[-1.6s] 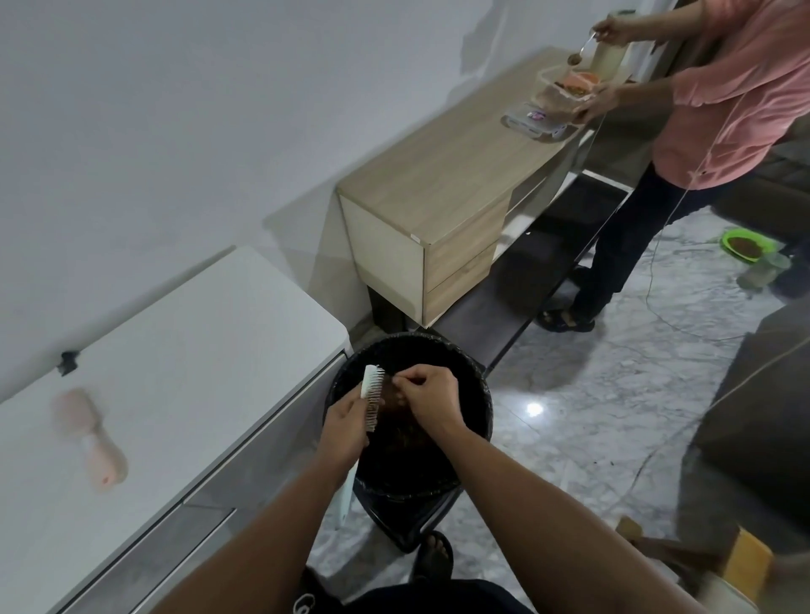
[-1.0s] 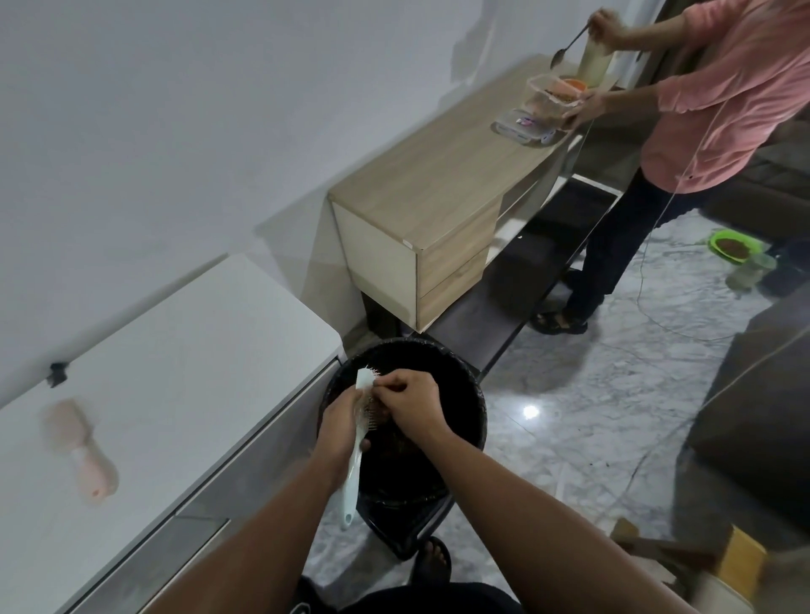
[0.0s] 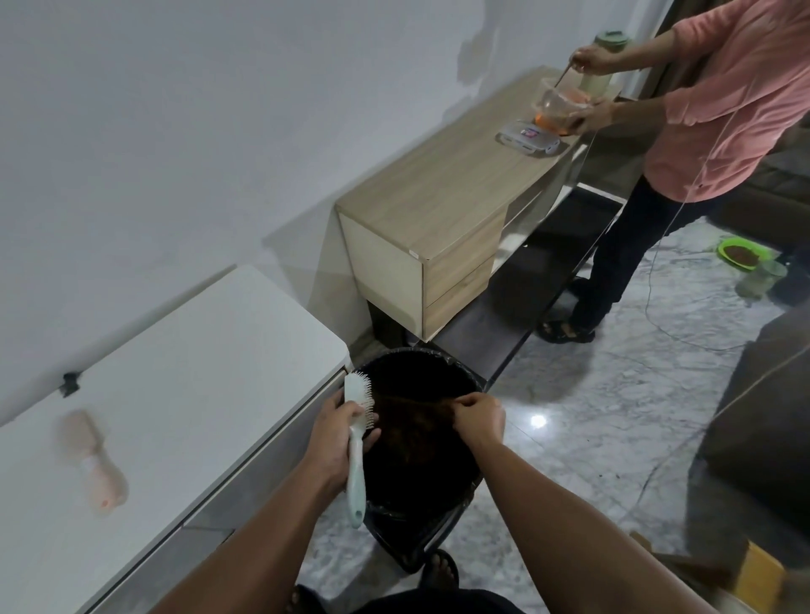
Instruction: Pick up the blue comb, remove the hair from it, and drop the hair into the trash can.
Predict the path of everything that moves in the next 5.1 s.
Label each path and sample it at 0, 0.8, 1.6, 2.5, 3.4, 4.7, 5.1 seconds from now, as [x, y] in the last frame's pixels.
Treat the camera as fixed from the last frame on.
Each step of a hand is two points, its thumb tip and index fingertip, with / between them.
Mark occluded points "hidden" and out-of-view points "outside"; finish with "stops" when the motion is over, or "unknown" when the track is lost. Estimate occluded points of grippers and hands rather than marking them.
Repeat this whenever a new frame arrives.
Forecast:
light blue comb: [357, 437] [346, 425] [353, 429] [353, 427] [356, 410] [361, 414] [367, 413]
clump of brown hair: [428, 411] [403, 436] stops
left hand: [361, 411]/[362, 397] [329, 372]/[351, 380] [339, 374]/[370, 379] [349, 385]/[361, 390] [352, 398]/[361, 390] [355, 415]/[370, 387] [356, 412]/[370, 385]
right hand: [461, 413]/[448, 409] [457, 420]/[452, 423] [416, 409]/[416, 392] [403, 416]/[406, 423] [396, 406]/[401, 414] [423, 424]/[417, 428] [377, 398]/[382, 404]

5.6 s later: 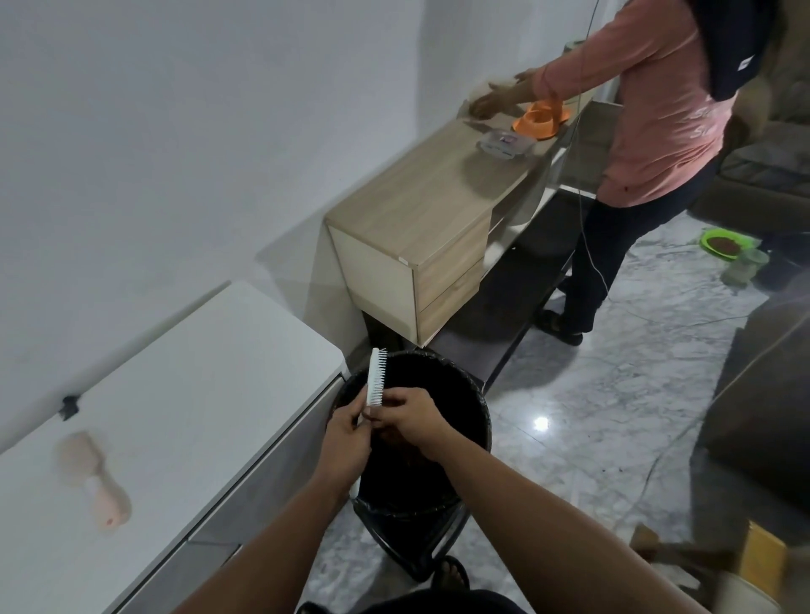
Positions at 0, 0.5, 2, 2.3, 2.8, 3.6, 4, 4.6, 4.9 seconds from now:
light blue comb: [372, 403] [349, 411] [347, 414] [367, 402] [387, 407] [377, 426] [371, 434] [304, 407] [114, 454]
left hand: [366, 415]/[376, 378] [342, 414]/[343, 387] [339, 421]/[349, 404] [360, 411]/[369, 389] [378, 412]/[390, 395] [370, 430]/[381, 414] [363, 440]/[372, 426] [307, 446]/[293, 426] [120, 511]/[105, 478]
right hand: [367, 412]/[369, 407] [453, 399]/[450, 413] [424, 389]/[434, 385] [384, 404]/[385, 411] [412, 378]/[412, 391] [434, 388]/[433, 404] [452, 423]/[447, 420] [298, 346]/[318, 346] [106, 392]/[124, 386]

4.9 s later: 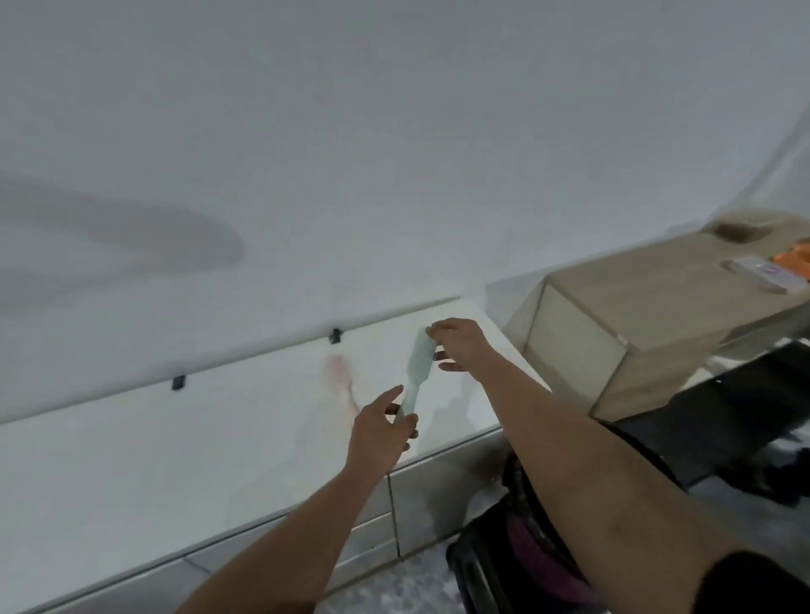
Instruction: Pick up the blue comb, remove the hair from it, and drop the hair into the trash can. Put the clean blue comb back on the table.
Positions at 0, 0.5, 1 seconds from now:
light blue comb: [415, 377] [300, 391] [305, 389]
left hand: [412, 417]/[403, 390] [300, 426]/[296, 402] [305, 415]/[300, 401]
right hand: [427, 333]/[431, 334] [306, 356]/[319, 345] [295, 366]/[313, 359]

